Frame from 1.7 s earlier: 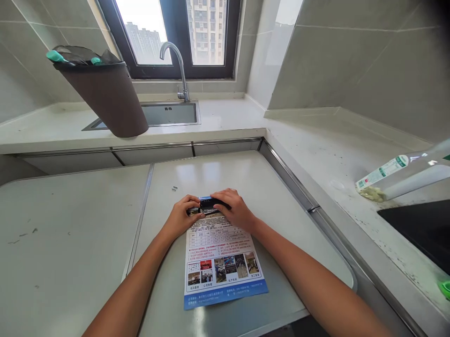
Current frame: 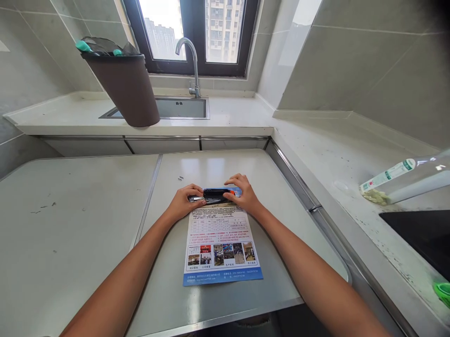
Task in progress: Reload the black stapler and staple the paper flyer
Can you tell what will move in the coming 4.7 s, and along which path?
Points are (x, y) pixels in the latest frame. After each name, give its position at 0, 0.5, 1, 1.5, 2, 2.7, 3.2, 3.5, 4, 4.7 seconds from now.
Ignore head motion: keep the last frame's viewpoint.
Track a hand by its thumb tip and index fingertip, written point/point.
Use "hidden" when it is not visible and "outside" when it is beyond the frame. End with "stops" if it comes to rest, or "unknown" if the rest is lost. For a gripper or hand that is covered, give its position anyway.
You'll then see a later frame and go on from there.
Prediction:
black stapler with orange button: (217, 196) (217, 194) (218, 191) (220, 189) (220, 191) (221, 190) (228, 185) (219, 197) stops
small strip of staples: hidden hidden hidden hidden hidden hidden (192, 187) (190, 190) (198, 197) (204, 202)
left hand: (208, 201)/(205, 199) (201, 191)/(203, 189) (198, 188)/(198, 184) (197, 186)/(201, 184) (197, 185)/(200, 184) (197, 187)/(202, 185) (189, 181)/(191, 180) (195, 191)/(196, 188) (205, 200)/(203, 194) (207, 208)/(205, 200)
right hand: (223, 193)/(224, 189) (220, 198)/(219, 191) (228, 194)/(216, 189) (228, 195)/(215, 193) (224, 198)/(214, 195) (225, 198)/(215, 195) (228, 189)/(230, 182) (218, 202)/(219, 193) (218, 201)/(218, 192) (209, 210)/(208, 209)

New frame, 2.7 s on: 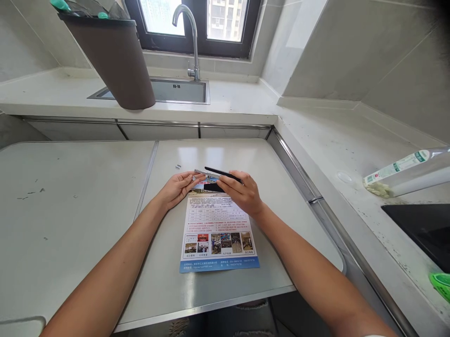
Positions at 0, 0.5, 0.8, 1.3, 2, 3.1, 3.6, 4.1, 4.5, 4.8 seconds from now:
black stapler with orange button: (221, 179) (228, 174) (218, 186) (217, 186) (218, 185) (218, 185) (218, 185) (220, 185) (222, 180) (222, 181)
small strip of staples: hidden (190, 174) (188, 177) (197, 185) (202, 190) (256, 166) stops
left hand: (196, 175)/(201, 173) (187, 169)/(189, 168) (193, 179)/(194, 176) (203, 188)/(202, 183) (206, 196)/(203, 189) (182, 175)/(184, 167) (177, 175)/(181, 175) (190, 175)/(195, 175) (192, 176)/(195, 170) (201, 183)/(203, 182)
right hand: (225, 187)/(214, 184) (227, 178)/(229, 171) (217, 191)/(218, 182) (216, 190)/(217, 180) (208, 199)/(206, 198) (256, 171)/(254, 165) (232, 175)/(227, 173) (219, 190)/(215, 181) (223, 184)/(220, 176) (222, 184)/(218, 176)

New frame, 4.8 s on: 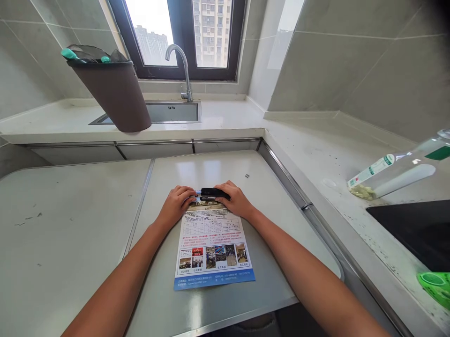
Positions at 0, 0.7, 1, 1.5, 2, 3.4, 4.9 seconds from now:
black stapler with orange button: (214, 195) (214, 197) (214, 198) (220, 194) (216, 202) (234, 179) (219, 207)
left hand: (195, 198)/(198, 197) (197, 200)/(199, 197) (197, 200)/(199, 197) (196, 200)/(200, 198) (200, 206)/(199, 203) (188, 193)/(195, 193) (183, 191)/(189, 191)
right hand: (215, 198)/(211, 190) (215, 200)/(211, 193) (215, 200)/(211, 193) (220, 196)/(219, 188) (215, 205)/(211, 195) (237, 181)/(233, 171) (222, 196)/(226, 209)

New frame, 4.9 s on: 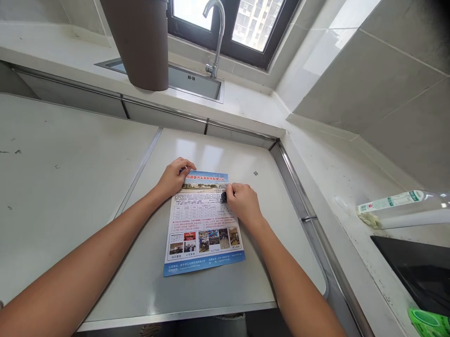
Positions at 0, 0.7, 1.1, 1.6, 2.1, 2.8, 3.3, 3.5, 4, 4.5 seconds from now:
black stapler with orange button: (226, 196) (227, 196) (225, 196) (227, 195) (227, 195) (225, 195) (239, 196) (239, 195) (240, 188) (244, 179)
right hand: (229, 185)/(230, 200) (228, 183)/(229, 198) (227, 184)/(229, 198) (229, 183)/(230, 198) (228, 183)/(229, 198) (221, 185)/(223, 195) (218, 188)/(220, 190) (216, 188)/(218, 192) (226, 188)/(238, 189) (243, 184)/(245, 179)

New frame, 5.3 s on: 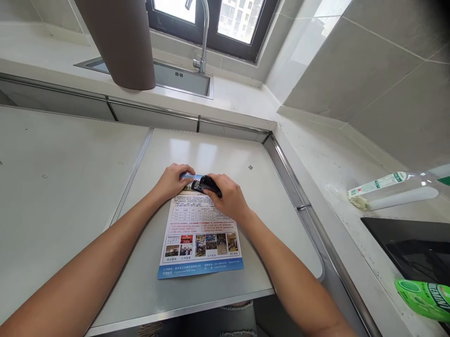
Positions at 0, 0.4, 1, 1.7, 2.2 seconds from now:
black stapler with orange button: (207, 186) (199, 193) (197, 197) (203, 199) (203, 199)
left hand: (192, 179)/(195, 177) (188, 174)/(194, 174) (184, 170)/(191, 172) stops
right hand: (207, 190)/(204, 179) (197, 198)/(195, 183) (190, 203)/(191, 188) (244, 170)/(244, 181) (220, 179)/(223, 188)

